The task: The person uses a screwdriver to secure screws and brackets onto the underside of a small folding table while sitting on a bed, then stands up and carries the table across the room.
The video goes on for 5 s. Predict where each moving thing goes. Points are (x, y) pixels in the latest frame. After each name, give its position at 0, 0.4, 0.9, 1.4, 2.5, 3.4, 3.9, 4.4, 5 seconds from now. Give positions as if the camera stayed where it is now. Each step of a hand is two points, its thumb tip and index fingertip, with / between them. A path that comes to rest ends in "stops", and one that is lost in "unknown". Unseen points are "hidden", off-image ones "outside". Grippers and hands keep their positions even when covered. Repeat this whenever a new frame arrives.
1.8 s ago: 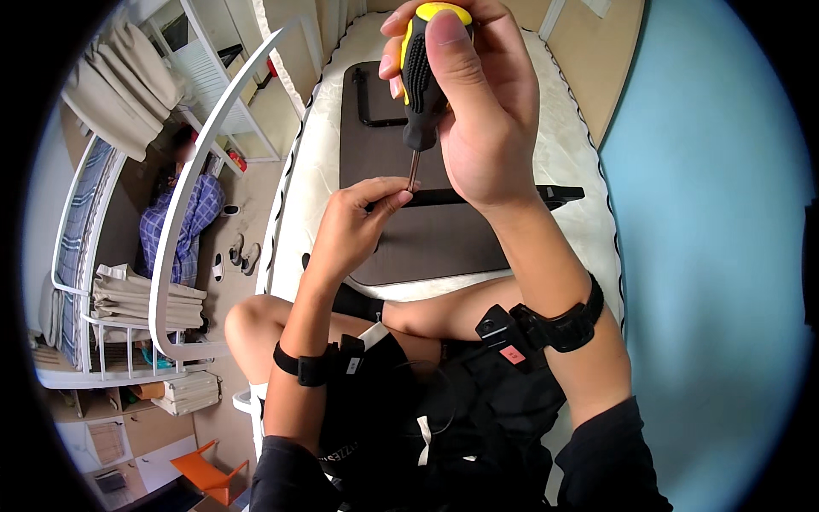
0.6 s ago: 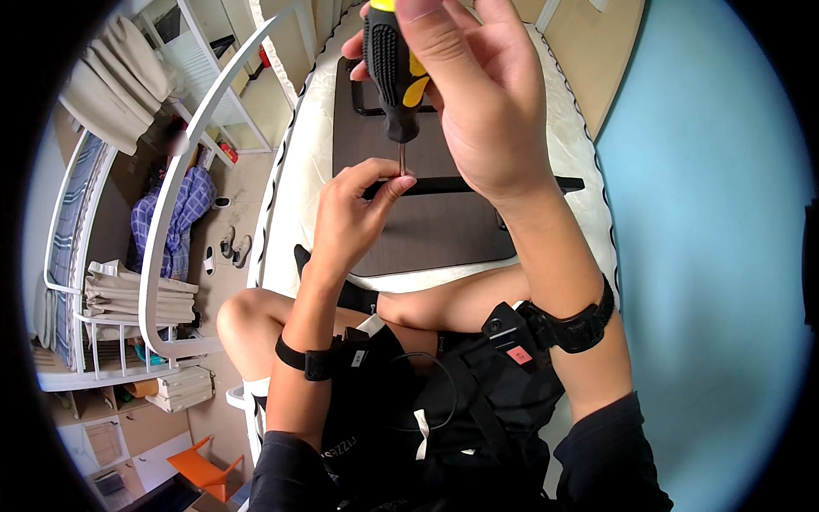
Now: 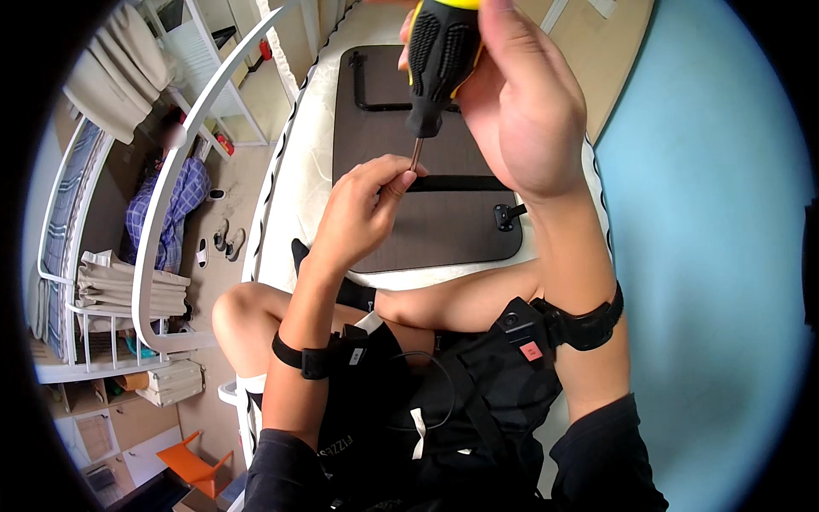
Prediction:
yellow and black screwdriver: (435, 77) (426, 78) (420, 78) (429, 92) (437, 84) (419, 83) (437, 85) (470, 95) (422, 80)
right hand: outside outside outside (472, 4)/outside (505, 25)/outside (404, 55)/outside (415, 69)/(462, 1) (414, 66)/(507, 42) (399, 68)/(445, 8)

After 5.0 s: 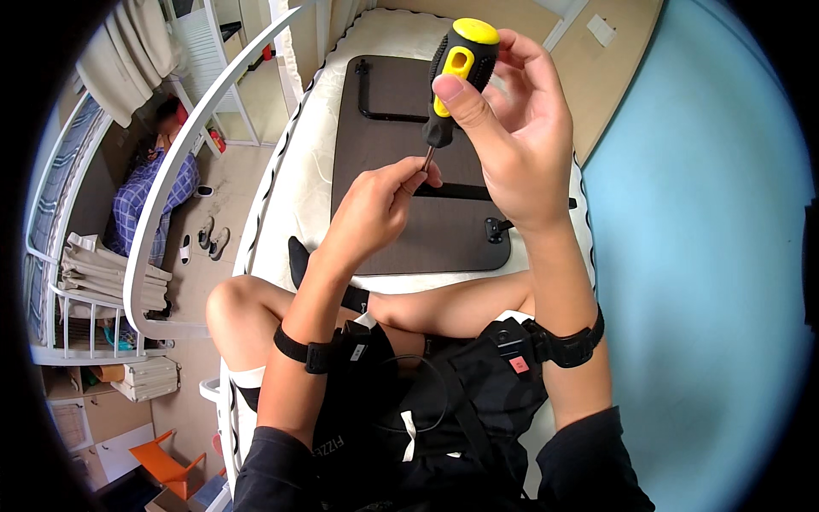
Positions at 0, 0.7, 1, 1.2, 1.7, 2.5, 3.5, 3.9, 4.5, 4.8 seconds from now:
yellow and black screwdriver: (452, 92) (458, 100) (478, 99) (618, 135) (627, 323) (561, 351) (559, 351) (557, 358) (566, 354) hidden
black U-shaped folding table leg: (463, 192) (461, 191) (460, 190) (467, 189) (470, 170) (479, 175) (454, 115) (426, 134) (408, 137) (408, 137)
left hand: (420, 178)/(430, 177) (420, 181)/(431, 171) (424, 185)/(435, 168) (411, 193)/(412, 172) (401, 173)/(412, 157) (388, 173)/(399, 162) (390, 109)/(394, 103) (373, 139)/(372, 123) (245, 104)/(249, 89) outside
right hand: (438, 79)/(476, 32) (452, 91)/(461, 62) (457, 87)/(509, 70) (670, 123)/(659, 106) (616, 317)/(630, 317) (554, 345)/(561, 350) (553, 346)/(563, 350) (551, 352)/(561, 356) (559, 343)/(559, 346) (513, 313)/(510, 306)

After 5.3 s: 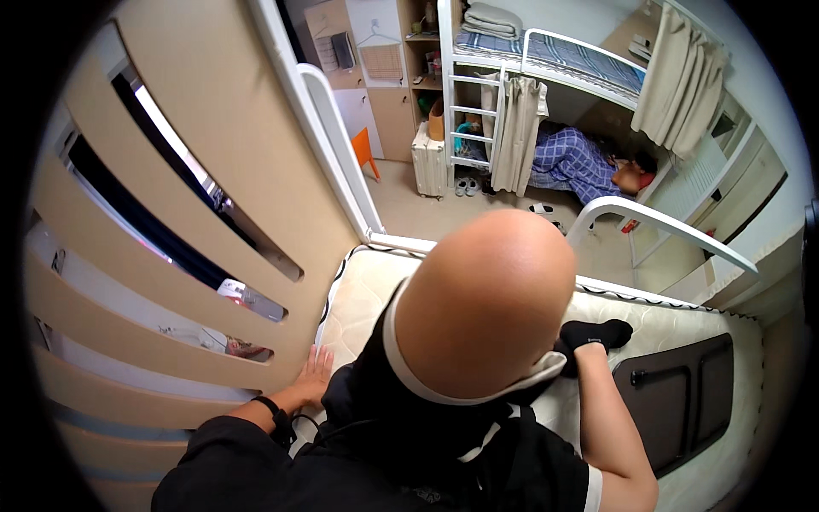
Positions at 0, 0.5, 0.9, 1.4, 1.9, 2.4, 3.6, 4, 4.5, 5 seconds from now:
yellow and black screwdriver: hidden hidden (548, 504) hidden hidden hidden (637, 273) (658, 271) (648, 268) (662, 297)
left hand: (327, 386)/(320, 353) (335, 392)/(331, 366) (328, 386)/(327, 365) (456, 224)/(466, 194) (385, 285)/(392, 269) (340, 350)/(346, 341) (340, 180)/(333, 188) (385, 206)/(377, 204) (346, 234)/(331, 230) (343, 205)/(330, 203)
right hand: (567, 464)/(574, 464) (567, 460)/(579, 464) (569, 466)/(584, 473) (565, 429)/(581, 436) (568, 370)/(582, 377) (583, 395)/(596, 400) (654, 247)/(644, 253) (658, 248)/(651, 263) (645, 252)/(642, 263) (666, 285)/(656, 300)

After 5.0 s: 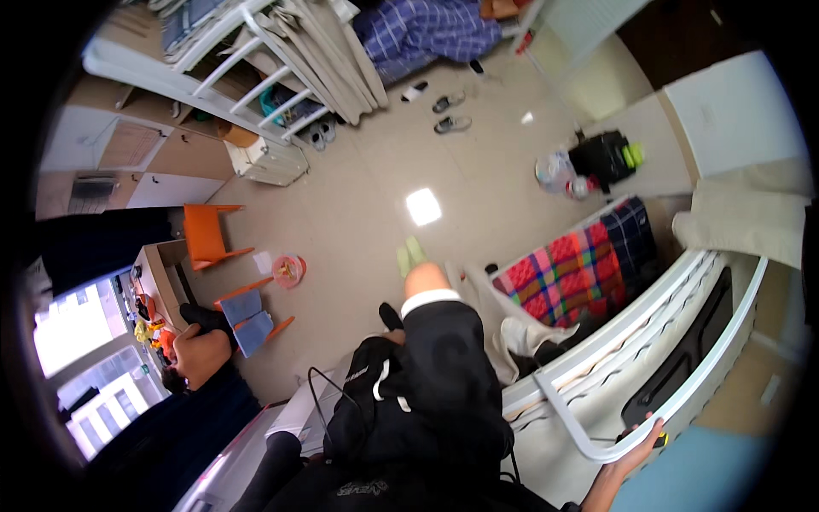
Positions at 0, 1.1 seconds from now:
yellow and black screwdriver: (655, 440) (633, 461)
left hand: (303, 421)/(289, 419) (286, 378)/(279, 378)
right hand: (664, 420)/(655, 413) (671, 452)/(664, 439)

